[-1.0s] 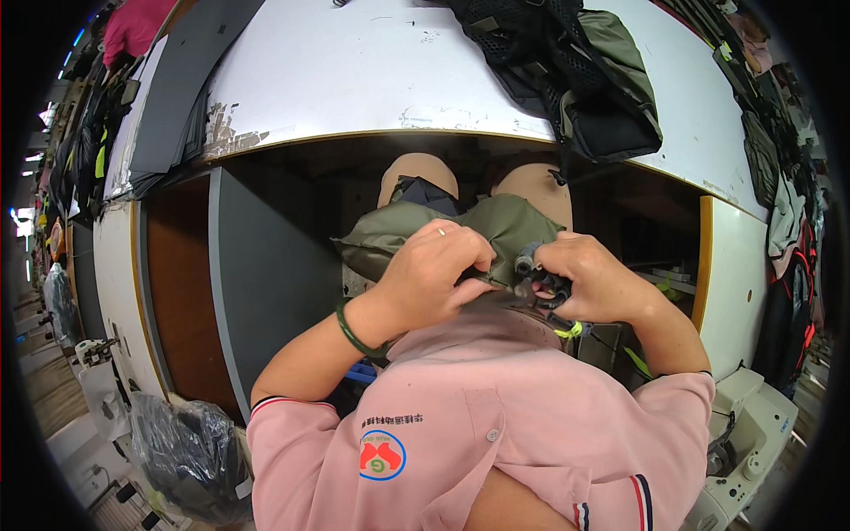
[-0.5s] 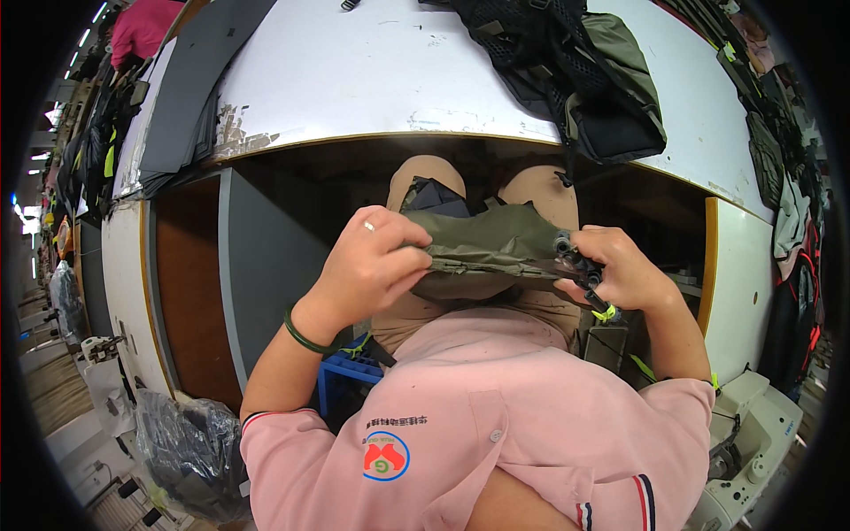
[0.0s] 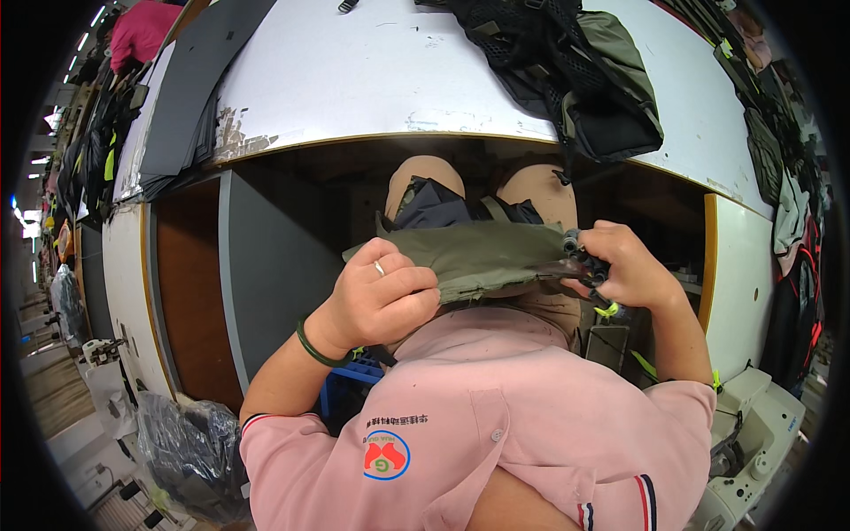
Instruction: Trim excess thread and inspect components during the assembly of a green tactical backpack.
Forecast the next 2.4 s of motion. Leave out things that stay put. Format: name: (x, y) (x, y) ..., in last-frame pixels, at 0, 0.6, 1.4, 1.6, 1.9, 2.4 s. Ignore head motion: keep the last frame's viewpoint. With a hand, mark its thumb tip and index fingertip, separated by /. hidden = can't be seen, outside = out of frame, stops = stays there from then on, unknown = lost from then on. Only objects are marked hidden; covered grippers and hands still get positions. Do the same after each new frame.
black-handled metal scissors: (574, 265) (543, 270) (557, 249) stops
left hand: (428, 298)/(432, 297) (436, 296)/(436, 300) (450, 289)/(430, 277) (453, 278)/(435, 266) stops
right hand: (571, 291)/(588, 264) (568, 269)/(584, 249) (569, 274)/(588, 242) (572, 276)/(593, 239) (569, 279)/(592, 239) (574, 271)/(599, 241)

